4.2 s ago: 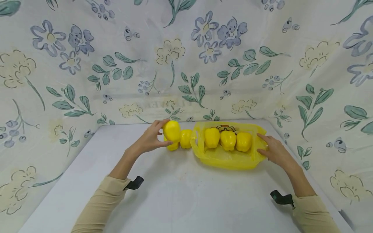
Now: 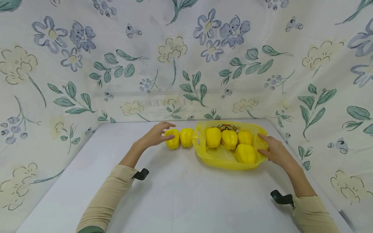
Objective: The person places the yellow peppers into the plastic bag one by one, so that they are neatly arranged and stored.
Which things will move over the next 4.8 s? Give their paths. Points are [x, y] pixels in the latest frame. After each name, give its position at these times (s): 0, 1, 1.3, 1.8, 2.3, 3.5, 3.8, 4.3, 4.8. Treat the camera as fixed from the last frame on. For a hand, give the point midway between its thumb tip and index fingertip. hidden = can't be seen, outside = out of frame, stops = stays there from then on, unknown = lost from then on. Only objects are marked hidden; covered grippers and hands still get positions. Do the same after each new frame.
yellow bell pepper: [173, 139] [172, 138] [172, 139] [172, 139] [169, 136] [188, 131] [200, 133] [216, 139] [226, 146]
left hand: [172, 132] [170, 138] [170, 138] [170, 138] [167, 135] [186, 131] [199, 133] [214, 139] [225, 146]

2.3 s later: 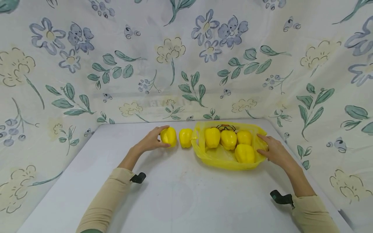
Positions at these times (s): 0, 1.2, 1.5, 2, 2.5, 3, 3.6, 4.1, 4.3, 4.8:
yellow bell pepper: [168, 137] [187, 131] [199, 133] [215, 139] [225, 146] [229, 151] stops
left hand: [166, 136] [185, 131] [197, 133] [213, 139] [224, 146] [228, 150] [227, 151] [218, 141] [205, 136] [184, 134]

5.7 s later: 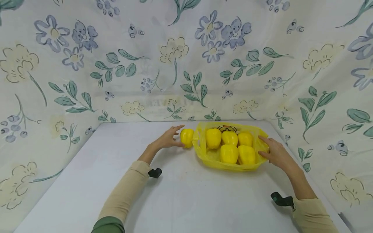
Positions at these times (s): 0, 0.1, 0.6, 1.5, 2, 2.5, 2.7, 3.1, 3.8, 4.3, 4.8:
yellow bell pepper: [187, 138] [187, 137] [187, 137] [183, 133] [186, 126] [200, 129] [205, 134] [211, 141] [213, 147] [213, 150] hidden
left hand: [181, 135] [182, 135] [183, 137] [178, 133] [181, 126] [194, 130] [200, 134] [205, 141] [209, 147] [208, 147] unknown

